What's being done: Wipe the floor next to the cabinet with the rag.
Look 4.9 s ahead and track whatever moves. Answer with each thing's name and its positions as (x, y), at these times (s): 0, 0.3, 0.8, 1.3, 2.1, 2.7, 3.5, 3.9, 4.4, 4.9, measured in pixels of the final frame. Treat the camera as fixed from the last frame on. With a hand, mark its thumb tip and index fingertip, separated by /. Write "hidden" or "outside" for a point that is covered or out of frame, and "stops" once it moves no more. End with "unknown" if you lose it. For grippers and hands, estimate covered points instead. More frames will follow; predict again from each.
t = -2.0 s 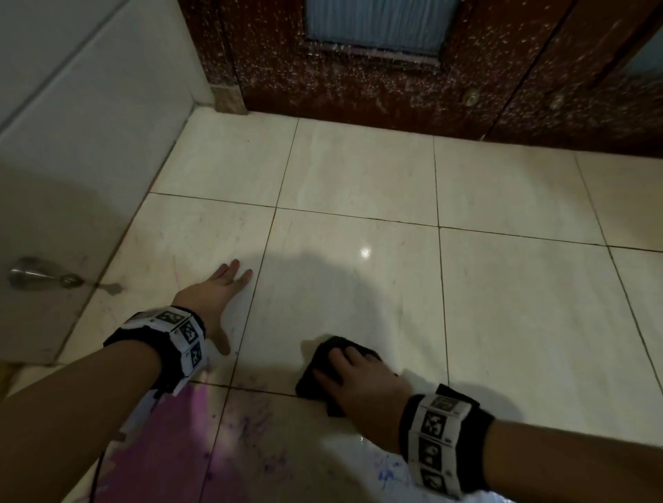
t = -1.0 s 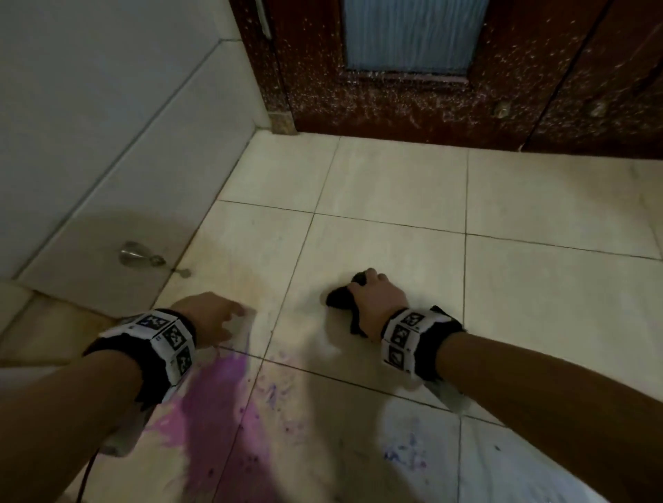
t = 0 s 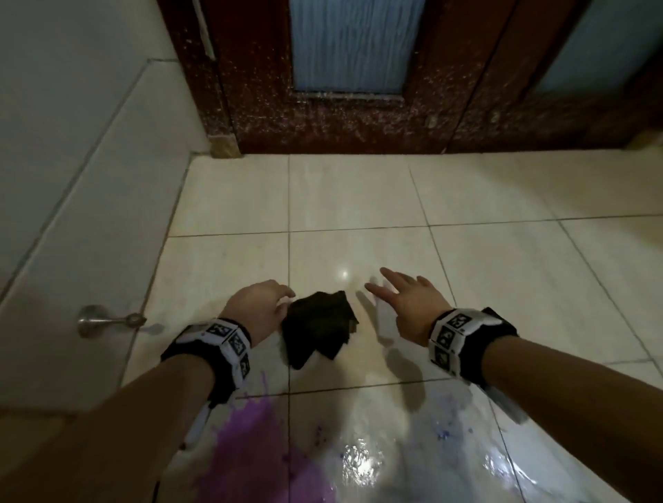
black rag: (317, 327) (327, 325) (314, 317) (322, 299) (254, 233) (228, 243) (275, 265) (184, 272) (272, 327) (177, 317)
left hand: (289, 297)/(293, 293) (333, 330)/(337, 296) (303, 336)/(317, 298) (312, 306)/(324, 276) (257, 242)/(251, 219) (225, 247)/(219, 232) (274, 289)/(269, 248) (189, 289)/(177, 253) (263, 368)/(265, 325) (178, 349)/(163, 310)
right hand: (398, 317)/(363, 277) (409, 336)/(378, 299) (373, 324)/(347, 294) (354, 323)/(343, 280) (347, 301)/(343, 265) (347, 301)/(342, 266) (337, 301)/(324, 262) (343, 300)/(330, 267) (341, 303)/(330, 271) (342, 310)/(334, 284)

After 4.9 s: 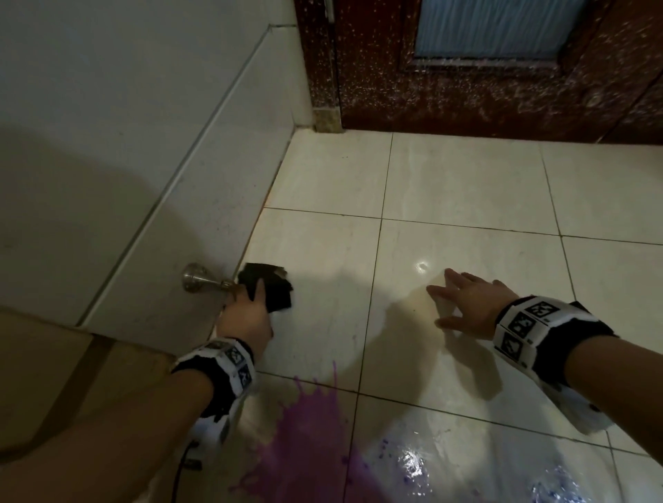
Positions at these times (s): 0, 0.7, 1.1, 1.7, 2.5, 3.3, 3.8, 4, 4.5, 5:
black rag: (265, 287) (254, 314) (345, 354) (374, 372) (360, 306) (352, 380) (378, 280) (381, 328) (420, 428) (436, 482)
left hand: (262, 317)/(255, 278) (259, 335)/(244, 295) (325, 373)/(340, 359) (344, 379)/(384, 360) (263, 348)/(296, 311) (259, 352)/(297, 319) (220, 412)/(243, 368) (235, 399)/(273, 357) (280, 388)/(313, 356) (336, 410)/(357, 383)
right hand: (433, 320)/(427, 288) (437, 337)/(433, 310) (443, 342)/(432, 305) (456, 329)/(440, 314) (359, 310)/(354, 282) (363, 389)/(335, 360) (390, 303)/(376, 266) (390, 353)/(369, 311) (444, 449)/(429, 391) (465, 501)/(450, 449)

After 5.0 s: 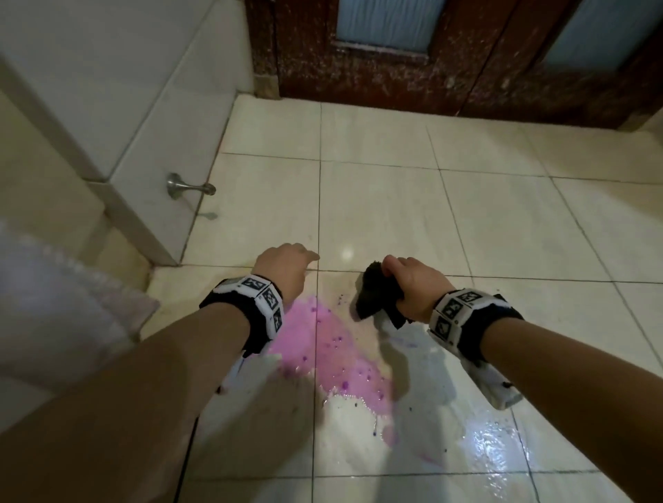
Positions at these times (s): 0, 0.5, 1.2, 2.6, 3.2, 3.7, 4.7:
black rag: (378, 294) (395, 301) (309, 258) (216, 271) (280, 276) (344, 339) (272, 349)
left hand: (307, 265)/(320, 251) (378, 324)/(403, 300) (301, 268)/(311, 239) (218, 285)/(209, 251) (271, 283)/(283, 256) (323, 350)/(349, 316) (247, 384)/(276, 343)
right hand: (396, 297)/(384, 272) (450, 294)/(440, 269) (433, 316)/(422, 294) (410, 307)/(394, 286) (413, 309)/(399, 294) (417, 310)/(399, 295) (419, 320)/(400, 309)

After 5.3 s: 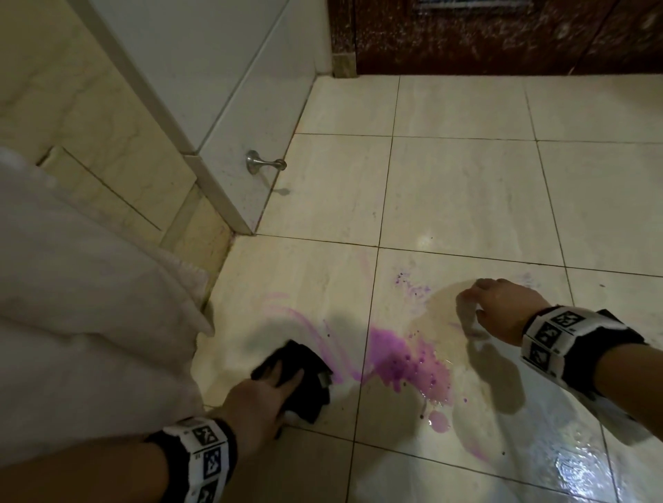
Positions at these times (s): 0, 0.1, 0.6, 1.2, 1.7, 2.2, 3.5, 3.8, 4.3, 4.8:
black rag: (296, 381) (297, 381) (260, 363) (274, 281) (311, 322) (347, 401) (358, 355) (360, 282) (364, 284) (414, 245)
left hand: (292, 403)/(300, 349) (288, 401)/(306, 355) (259, 393)/(254, 339) (276, 302)/(273, 267) (310, 348)/(310, 312) (354, 423)/(370, 378) (305, 367)/(319, 280) stops
right hand: (478, 308)/(457, 298) (478, 308)/(457, 299) (482, 308)/(455, 307) (468, 303)/(450, 275) (474, 308)/(455, 280) (469, 302)/(451, 276) (379, 378)/(338, 344) (363, 286)/(347, 256) (378, 293)/(355, 265) (422, 250)/(411, 223)

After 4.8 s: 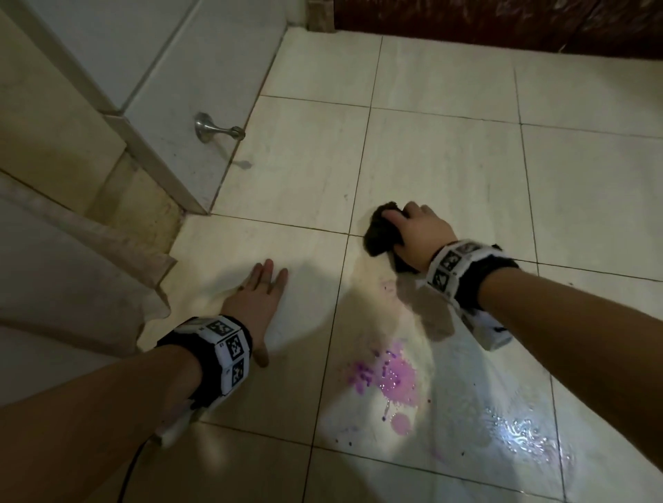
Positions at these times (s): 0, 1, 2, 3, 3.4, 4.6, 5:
black rag: (386, 234) (347, 399) (298, 359) (369, 418) (440, 272) (430, 395) (501, 304)
left hand: (267, 362)/(281, 265) (288, 390)/(303, 295) (250, 398)/(262, 299) (320, 395)/(333, 301) (322, 394)/(333, 299) (340, 399)/(360, 308) (340, 398)/(359, 306)
right hand: (395, 240)/(384, 209) (374, 435)/(331, 387) (316, 373)/(284, 337) (384, 426)/(353, 390) (451, 288)/(435, 246) (456, 411)/(417, 373) (512, 326)/(499, 281)

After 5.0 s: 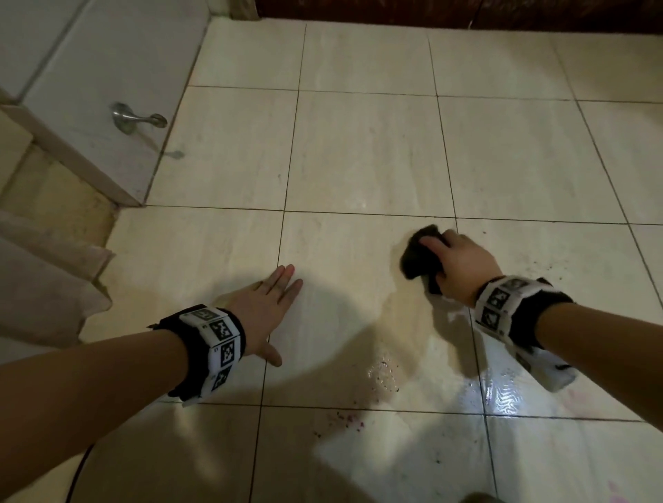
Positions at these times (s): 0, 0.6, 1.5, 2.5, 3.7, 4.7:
black rag: (424, 256) (454, 252) (373, 277) (338, 406) (322, 380) (415, 271)
left hand: (285, 360)/(297, 274) (316, 362)/(313, 278) (280, 366)/(301, 285) (278, 352)/(288, 277) (261, 295)/(279, 268) (407, 280)/(410, 245)
right hand: (434, 274)/(421, 237) (465, 266)/(456, 229) (382, 296)/(371, 257) (372, 436)/(330, 417) (345, 392)/(319, 372) (517, 256)/(504, 243)

